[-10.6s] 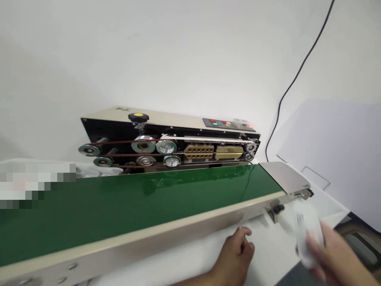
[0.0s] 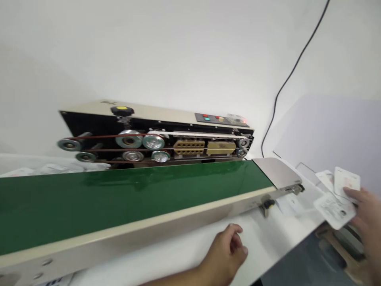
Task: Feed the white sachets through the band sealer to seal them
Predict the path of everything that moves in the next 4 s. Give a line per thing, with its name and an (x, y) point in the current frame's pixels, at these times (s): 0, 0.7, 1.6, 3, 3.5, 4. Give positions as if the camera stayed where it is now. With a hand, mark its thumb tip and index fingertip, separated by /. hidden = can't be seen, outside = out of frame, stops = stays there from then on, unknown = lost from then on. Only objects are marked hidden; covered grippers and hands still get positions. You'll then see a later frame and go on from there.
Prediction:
small bunch of white sachets: (313, 193) (261, 240) (253, 251) (241, 240) (243, 243) (246, 242)
left hand: (246, 252)/(243, 235) (254, 254)/(247, 236) (252, 242)/(251, 240) (251, 239)/(245, 245) (242, 251)/(238, 252) (244, 252)/(246, 253)

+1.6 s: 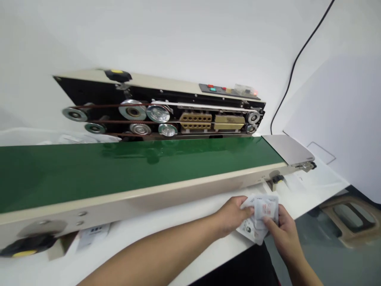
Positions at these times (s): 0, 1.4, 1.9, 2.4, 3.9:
small bunch of white sachets: (259, 216) (248, 207) (250, 209) (253, 208) (254, 211)
white sachet: hidden hidden hidden (289, 137) (257, 130)
left hand: (259, 208)/(257, 207) (258, 207)/(252, 211) (249, 216)/(245, 216) (250, 216)/(252, 217) (250, 216)/(258, 214)
right hand: (264, 213)/(264, 207) (250, 200)/(245, 199) (265, 203)/(265, 210) (298, 142)/(292, 144) (267, 131)/(266, 134)

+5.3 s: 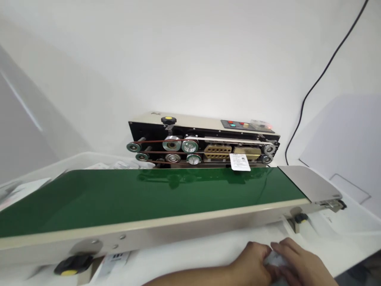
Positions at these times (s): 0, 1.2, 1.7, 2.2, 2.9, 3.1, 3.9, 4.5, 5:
small bunch of white sachets: (276, 264) outside (276, 280) (268, 261) (270, 262) (270, 262) (279, 274) (280, 263) (299, 262)
white sachet: hidden (293, 280) (301, 173) (282, 160) (270, 160) (267, 160) (248, 159) stops
left hand: (278, 274)/(277, 270) (275, 283)/(276, 266) (272, 277)/(273, 263) (270, 276)/(276, 265) (274, 282)/(279, 264) (273, 281)/(278, 264) (271, 263)/(270, 249) (272, 261)/(272, 243) (287, 267)/(271, 248)
right hand: (276, 260)/(271, 247) (297, 272)/(291, 265) (317, 180)/(315, 188) (299, 165)/(294, 170) (281, 164)/(280, 168) (277, 164)/(277, 167) unknown

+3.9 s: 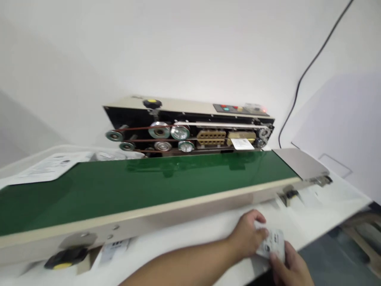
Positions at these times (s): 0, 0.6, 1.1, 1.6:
small bunch of white sachets: (271, 242) (272, 234) (288, 232) hidden
left hand: (264, 234)/(263, 224) (265, 233)/(265, 218) (278, 237)/(264, 222) (270, 232)/(263, 220)

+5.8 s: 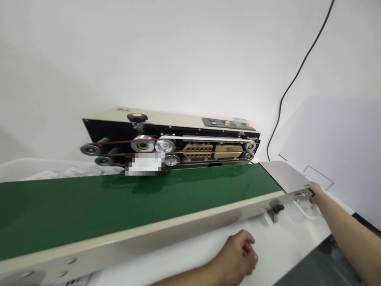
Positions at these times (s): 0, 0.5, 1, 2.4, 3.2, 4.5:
large bunch of white sachets: (307, 206) hidden hidden (268, 244) (264, 249) (264, 259)
left hand: (258, 259)/(252, 245) (260, 253)/(254, 245) (257, 253)/(254, 244) (263, 251)/(251, 229) (264, 250)/(256, 230) (266, 264)/(253, 219)

